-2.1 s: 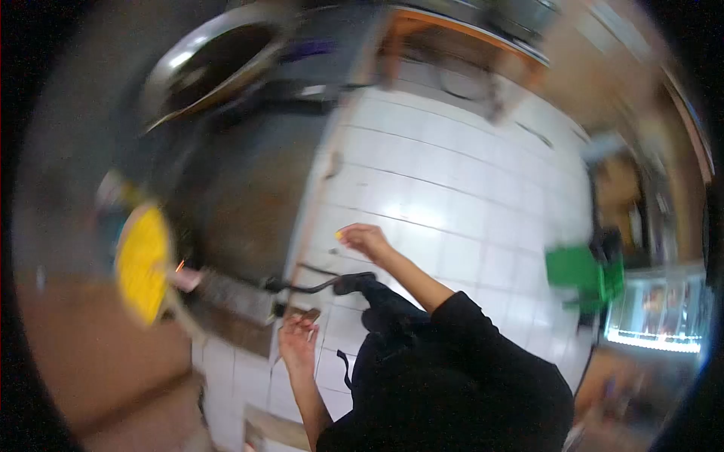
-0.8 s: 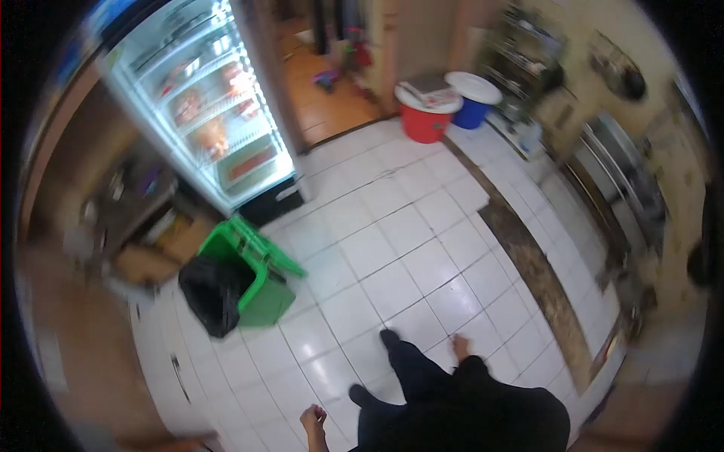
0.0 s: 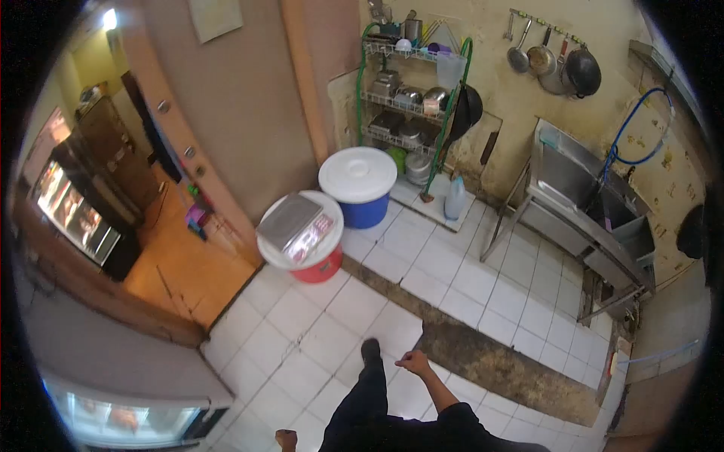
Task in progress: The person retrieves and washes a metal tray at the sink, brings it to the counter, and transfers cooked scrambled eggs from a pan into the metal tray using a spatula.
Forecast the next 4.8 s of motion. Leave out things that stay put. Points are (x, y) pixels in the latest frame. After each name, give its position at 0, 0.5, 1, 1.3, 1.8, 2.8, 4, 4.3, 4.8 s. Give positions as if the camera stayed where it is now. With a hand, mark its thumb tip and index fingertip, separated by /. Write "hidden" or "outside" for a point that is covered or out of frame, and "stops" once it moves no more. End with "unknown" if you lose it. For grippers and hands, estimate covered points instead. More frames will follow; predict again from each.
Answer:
rectangular metal tray: (388, 122) (388, 122) (388, 122) (379, 128) (384, 125) (479, 143) (539, 181) stops
left hand: (287, 425)/(287, 431) (334, 246)/(330, 253) (373, 236)/(373, 239) (371, 212)/(371, 214) (367, 197)/(364, 197) (447, 141)/(442, 143) (512, 155)/(505, 167) (540, 142)/(538, 142) (597, 199)/(596, 203)
right hand: (395, 364)/(400, 363) (428, 198)/(427, 200) (387, 133)/(389, 133) (389, 129)/(392, 138) (403, 127)/(400, 127) (526, 159)/(526, 162) (594, 202)/(592, 204) (593, 197)/(592, 198) (598, 197)/(593, 199)

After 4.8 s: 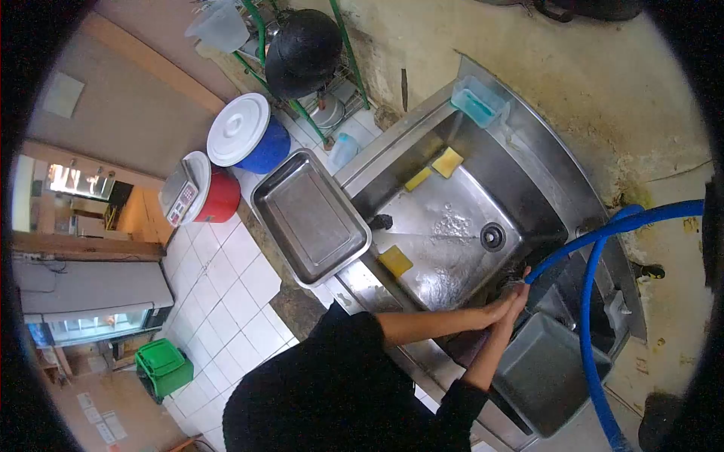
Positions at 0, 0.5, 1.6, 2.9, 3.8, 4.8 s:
rectangular metal tray: (311, 217) (311, 217) (311, 217) (161, 355) outside outside
left hand: (521, 283)/(526, 282) (510, 267)/(511, 260) (486, 292)/(485, 276) (162, 354)/(156, 348) outside outside
right hand: (526, 283)/(522, 271) (507, 269)/(499, 258) (614, 272)/(614, 271) (261, 313)/(263, 297) outside outside

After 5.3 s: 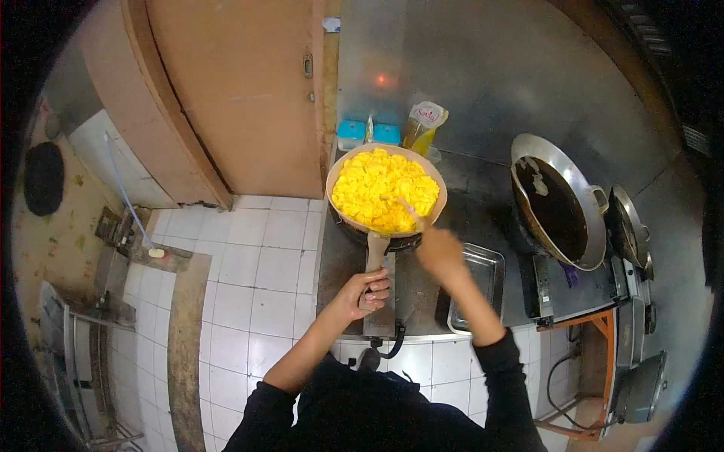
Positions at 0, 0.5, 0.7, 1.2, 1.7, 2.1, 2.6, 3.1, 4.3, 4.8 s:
pink and wood spatula: (416, 218) (424, 216) (410, 229) (402, 213) (423, 197) (435, 171) (427, 160) (413, 191) (441, 168) (424, 169)
left hand: (383, 270)/(381, 274) (383, 264)/(384, 274) (383, 266)/(385, 274) (383, 268)/(382, 276) (382, 264)/(384, 275) (381, 262)/(382, 274) (347, 249)/(342, 261) (349, 247)/(346, 262) (371, 260)/(370, 274) (377, 261)/(376, 273)
right hand: (427, 245)/(426, 221) (459, 219)/(444, 214) (434, 245)/(427, 232) (420, 228)/(422, 234) (449, 208)/(439, 215) (453, 188)/(459, 191) (429, 157)/(432, 158) (454, 205)/(443, 191) (456, 191)/(462, 189) (427, 167)/(432, 167)

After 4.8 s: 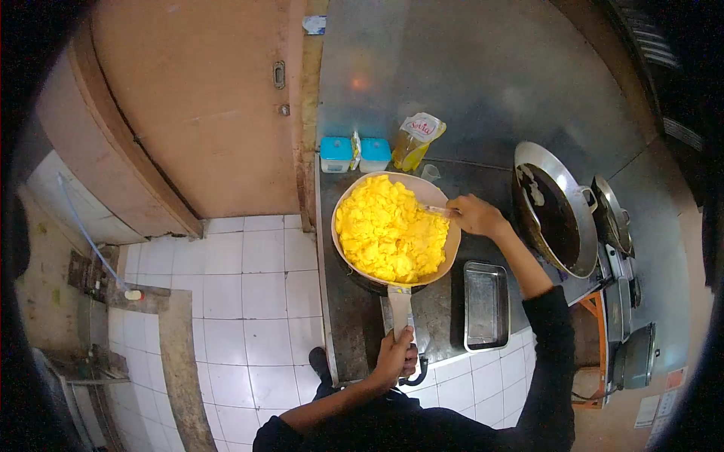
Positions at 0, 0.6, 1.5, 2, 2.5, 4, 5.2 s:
pink and wood spatula: (441, 210) (446, 255) (461, 242) (461, 234) (437, 242) (455, 194) (434, 240)
left hand: (411, 328)/(409, 336) (412, 329)/(411, 340) (411, 327)/(412, 338) (426, 323)/(427, 335) (427, 323)/(429, 335) (362, 317)/(353, 329) (352, 305)/(342, 319)
right hand: (447, 211)/(451, 207) (489, 305)/(480, 273) (495, 274)/(491, 258) (477, 239)/(485, 237) (451, 275)/(452, 257) (487, 211)/(485, 203) (492, 265)/(469, 241)

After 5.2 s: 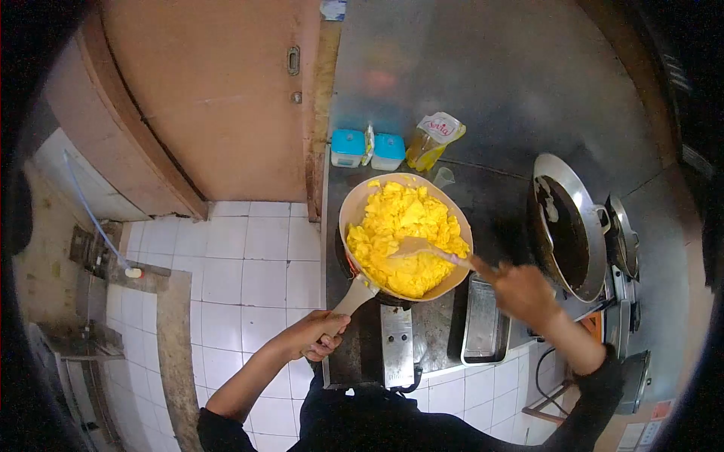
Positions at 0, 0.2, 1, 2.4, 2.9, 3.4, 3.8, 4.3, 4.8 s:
pink and wood spatula: (443, 255) (426, 255) (418, 300) (441, 260) (482, 269) (460, 274) (441, 272) (440, 285) (442, 295)
left hand: (350, 317)/(339, 329) (359, 326)/(349, 339) (418, 342)/(417, 354) (394, 364)/(407, 379) (403, 389)/(395, 391) (396, 390)/(387, 395) (400, 336)/(408, 344) (420, 340)/(421, 353) (388, 352)/(392, 365)
right hand: (501, 288)/(480, 260) (457, 282)/(448, 258) (439, 320)/(439, 309) (470, 286)/(469, 281) (506, 309)/(502, 296) (503, 319)/(501, 303) (487, 313)/(483, 302) (495, 301)/(496, 287) (424, 212)/(423, 206)

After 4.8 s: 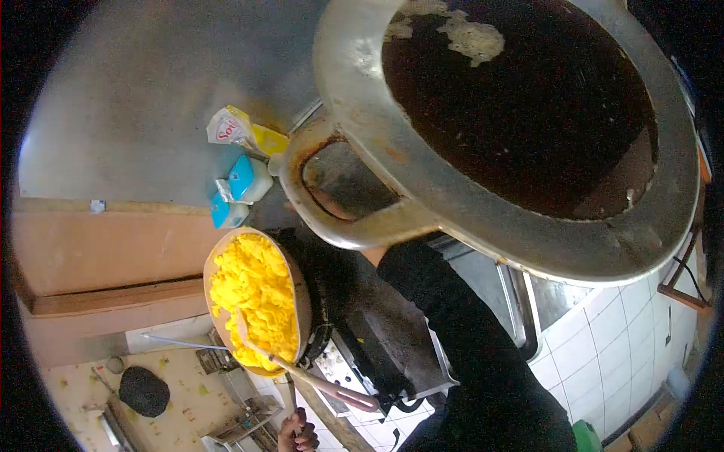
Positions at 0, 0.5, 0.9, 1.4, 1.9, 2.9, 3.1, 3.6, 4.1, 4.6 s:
beige frying pan with scrambled eggs: (257, 301) (257, 300) (259, 301) (259, 302) (254, 305) (252, 307) (249, 318) (230, 358) (250, 360) (248, 357)
pink and wood spatula: (296, 371) (296, 371) (296, 371) (296, 371) (296, 371) (296, 371) (271, 361) (260, 368) (269, 380) (264, 381)
small piece of scrambled egg: hidden hidden hidden hidden (439, 249) (483, 270) stops
left hand: (296, 416)/(298, 428) (301, 421)/(299, 421) (301, 422)/(302, 420) (302, 420)/(301, 418) (293, 418)/(300, 426) (282, 415)/(292, 424) (268, 429)/(270, 431) outside outside outside
right hand: (314, 207)/(312, 199) (291, 204)/(292, 200) (295, 203)/(292, 199) (298, 210)/(299, 204) (384, 334)/(377, 315) (295, 427)/(306, 408) (290, 409)/(306, 400) (288, 431)/(311, 422) (287, 428)/(321, 423) (283, 433)/(317, 429)

